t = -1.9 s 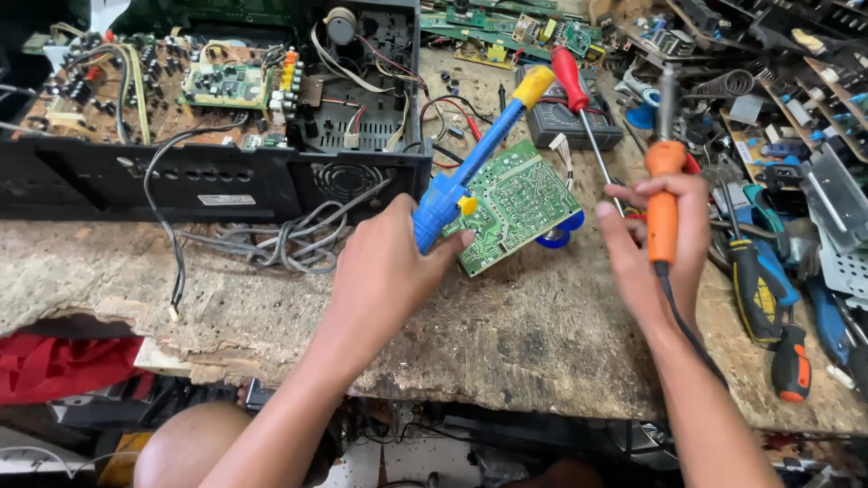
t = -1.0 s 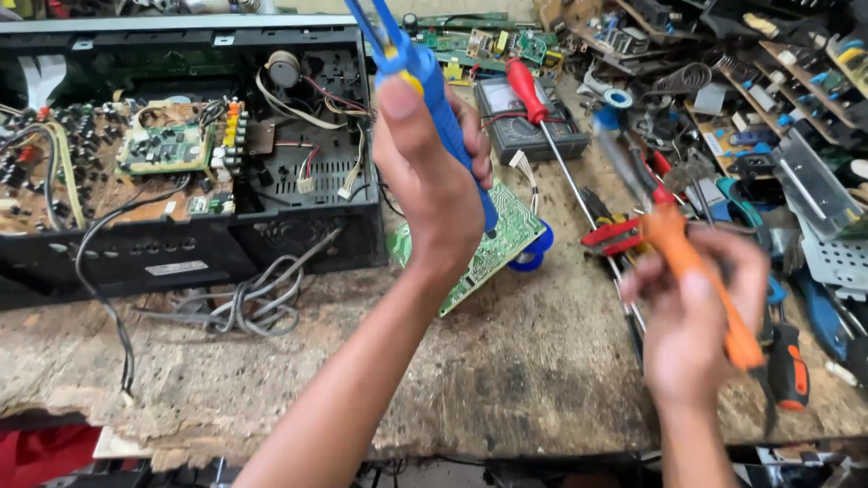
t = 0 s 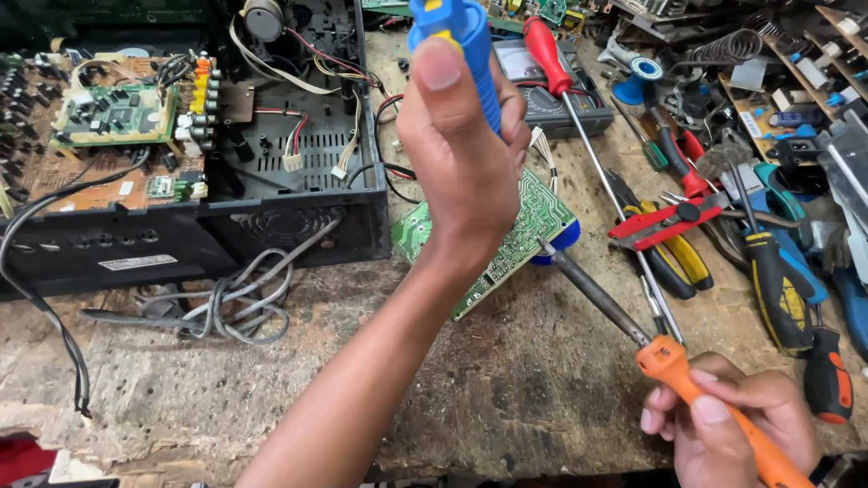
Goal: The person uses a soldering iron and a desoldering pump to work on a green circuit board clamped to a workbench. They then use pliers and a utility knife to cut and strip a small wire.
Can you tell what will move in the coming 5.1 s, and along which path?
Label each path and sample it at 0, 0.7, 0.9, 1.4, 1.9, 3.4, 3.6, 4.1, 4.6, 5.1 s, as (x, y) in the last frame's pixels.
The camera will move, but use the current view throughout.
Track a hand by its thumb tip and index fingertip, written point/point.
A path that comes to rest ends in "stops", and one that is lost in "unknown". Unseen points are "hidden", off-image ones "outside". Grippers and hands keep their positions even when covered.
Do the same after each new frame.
orange soldering iron: (663, 362) (643, 374) (635, 374) (633, 383) (632, 385) (630, 392) stops
blue desoldering pump: (452, 30) (477, 31) (470, 28) (464, 25) (452, 36) (449, 43) (458, 45) (462, 46) (462, 48) (467, 53)
left hand: (446, 72)/(504, 92) (473, 62)/(503, 107) (465, 57)/(500, 108) (457, 60)/(504, 100) (426, 67)/(500, 108) (423, 72)/(497, 115) (441, 76)/(503, 118) (448, 80)/(514, 128) (445, 75)/(509, 122) (453, 84)/(514, 122)
right hand: (700, 401)/(708, 392) (678, 416)/(669, 399) (667, 423)/(645, 410) (659, 420)/(651, 419) (652, 422)/(651, 419) (649, 445)/(647, 427) (646, 443)/(649, 429) (644, 440)/(647, 430) (642, 438)/(645, 429) (644, 446)/(647, 436)

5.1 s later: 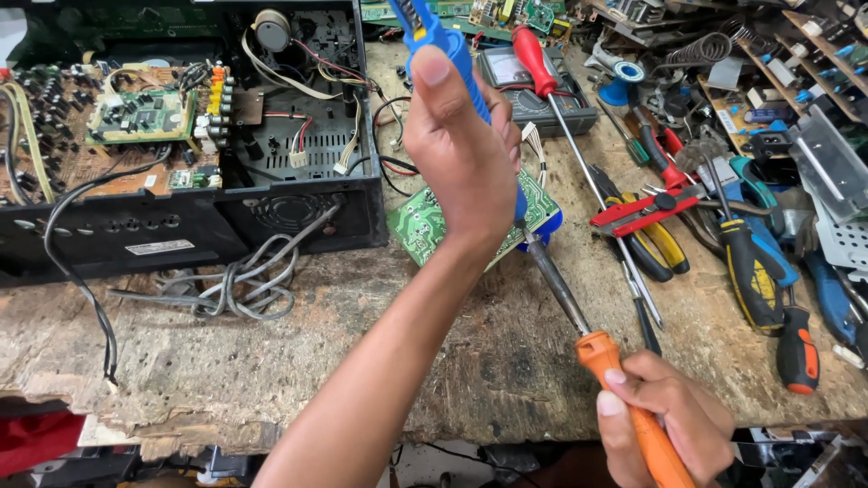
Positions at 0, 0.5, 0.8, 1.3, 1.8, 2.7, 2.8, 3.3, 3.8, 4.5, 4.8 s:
orange soldering iron: (597, 352) (639, 343) (697, 376) (773, 420) (853, 379) (611, 322) (610, 326) (604, 334) (602, 325) (575, 328) (573, 328)
blue desoldering pump: (441, 47) outside (536, 329) outside (583, 463) (360, 75) (363, 75) (368, 74) stops
left hand: (427, 70)/(486, 107) (432, 1)/(474, 65) (476, 316)/(477, 316) (518, 463)/(497, 481) (586, 477)/(545, 421) (357, 94)/(411, 126) (363, 92)/(408, 128) (376, 95)/(410, 133) (377, 87)/(416, 127) (375, 88)/(421, 128) (375, 84)/(424, 118)
right hand: (609, 392)/(614, 387) (667, 369)/(647, 369) outside (784, 452)/(727, 454) (795, 455)/(796, 426) (643, 353)/(656, 351) (641, 354)/(655, 356) (638, 365)/(659, 377) (634, 353)/(653, 369) (593, 358)/(610, 372) (593, 366)/(606, 369)

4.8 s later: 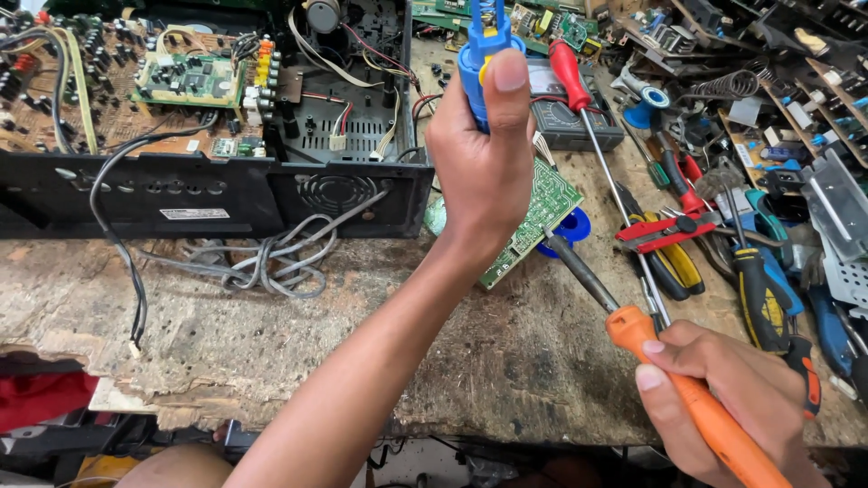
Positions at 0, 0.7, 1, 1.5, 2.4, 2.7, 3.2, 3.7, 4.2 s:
orange soldering iron: (629, 328) (624, 334) (622, 333) (625, 333) (798, 338) (856, 340) (634, 463) (789, 304) (677, 305)
blue desoldering pump: (488, 54) (483, 43) (498, 38) (495, 43) (576, 231) (579, 435) (387, 467) outside (523, 34)
left hand: (510, 68)/(520, 110) (497, 53)/(512, 119) (516, 50)/(525, 101) (496, 54)/(530, 113) (530, 271)/(540, 242) (532, 408)/(526, 404) (590, 480)/(544, 467) (733, 84)/(651, 102) (509, 46)/(541, 107)
right hand: (650, 366)/(660, 370) (632, 377)/(641, 378) (629, 376)/(638, 377) (631, 377)/(639, 375) (840, 413)/(827, 375) outside (620, 436)/(623, 440) (844, 369)/(817, 327) (714, 333)/(711, 330)

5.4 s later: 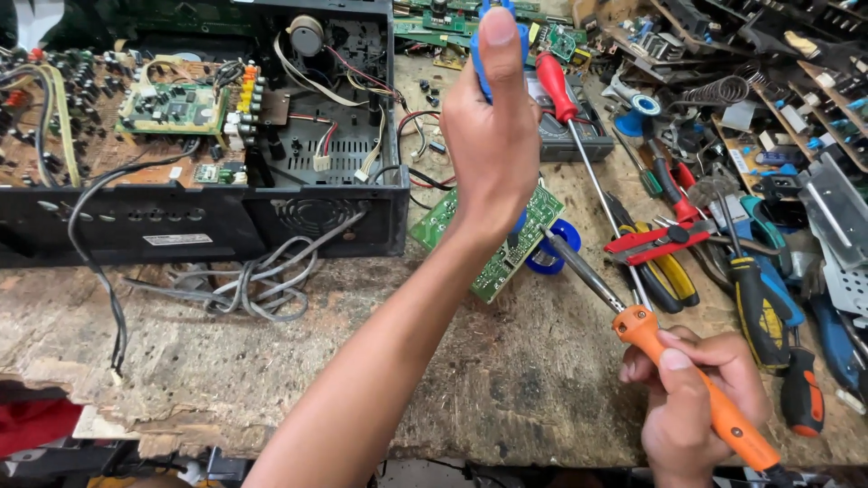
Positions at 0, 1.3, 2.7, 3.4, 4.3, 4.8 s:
orange soldering iron: (636, 327) (611, 194) (644, 323) (631, 327) (612, 340) (606, 343)
blue desoldering pump: (494, 47) (451, 47) (502, 36) (496, 47) stops
left hand: (498, 33)/(513, 109) (438, 31)/(459, 112) (508, 41)/(503, 102) (509, 47)/(511, 100) (517, 46)/(511, 103) (520, 45)/(514, 103)
right hand: (672, 355)/(680, 365) (547, 243)/(588, 217) (684, 348)/(675, 349) (656, 361)/(646, 348) (623, 390)/(613, 371) (615, 387)/(618, 380)

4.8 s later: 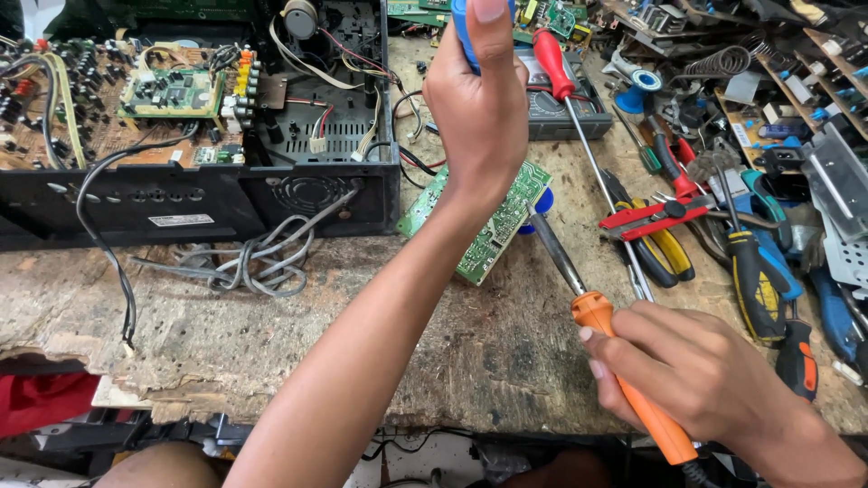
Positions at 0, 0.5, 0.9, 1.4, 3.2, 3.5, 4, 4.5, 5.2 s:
orange soldering iron: (591, 312) (594, 311) (591, 313) (591, 314) (651, 326) (806, 278) outside (761, 49) (746, 63)
blue desoldering pump: (472, 19) (458, 3) (462, 7) (469, 8) outside (486, 180) (464, 328) (462, 317) (462, 317)
green circuit board: (494, 222) (494, 222) (494, 222) (494, 222) (494, 222) (494, 222) (494, 222) (494, 222) (494, 199)
left hand: (490, 11)/(495, 74) (446, 5)/(481, 71) (452, 8)/(482, 70) (444, 7)/(483, 73) (410, 1)/(444, 34) (508, 239)/(447, 206) (458, 336)/(451, 305) (509, 304)/(490, 257) (499, 268)/(465, 199)
right hand: (599, 353)/(602, 347) (601, 357)/(602, 346) (597, 358)/(599, 348) (598, 356)/(602, 349) (668, 354)/(673, 369) (852, 315)/(794, 323) outside (794, 25)/(796, 39) (538, 211)/(536, 152)

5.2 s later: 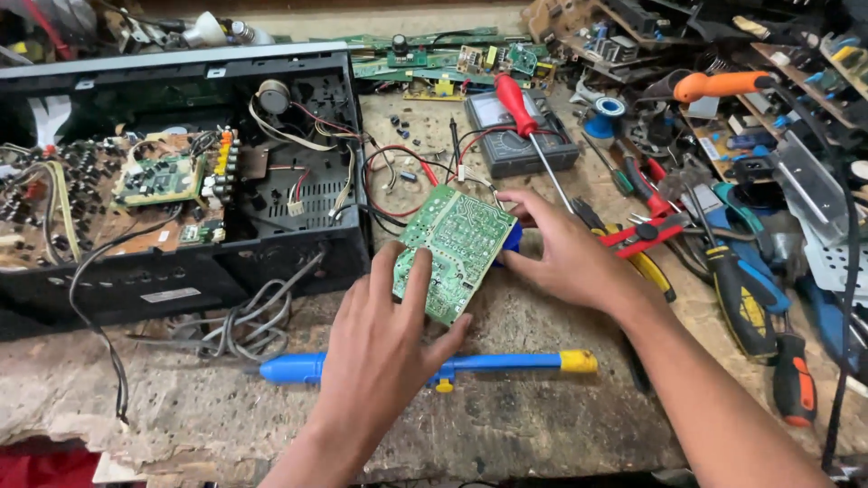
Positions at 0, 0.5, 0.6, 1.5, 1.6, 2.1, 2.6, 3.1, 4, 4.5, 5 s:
green circuit board: (454, 249) (435, 251) (433, 250) (412, 243) (413, 244) (411, 243) (415, 244) (405, 237) (404, 231) (408, 230) (411, 231)
yellow and black pliers: (627, 252) (627, 252) (627, 252) (627, 252) (628, 259) (618, 257) (636, 257) (502, 274) stops
left hand: (464, 317)/(422, 255) (448, 305)/(408, 299) (438, 307)/(406, 307) (397, 309)/(377, 315) (395, 309)/(376, 311) (388, 305)/(369, 308) (392, 307)/(377, 315) (379, 307)/(367, 308) (387, 315)/(372, 296) (394, 317)/(379, 293) (395, 319)/(380, 295)
right hand: (498, 257)/(492, 200) (505, 245)/(503, 215) (509, 245)/(508, 210) (655, 281)/(651, 274) (628, 284)/(635, 277) (620, 285)/(637, 280) (654, 275)/(661, 309) (521, 291)/(525, 317) (513, 283)/(502, 304) (509, 295)/(507, 275) (497, 287)/(498, 297)

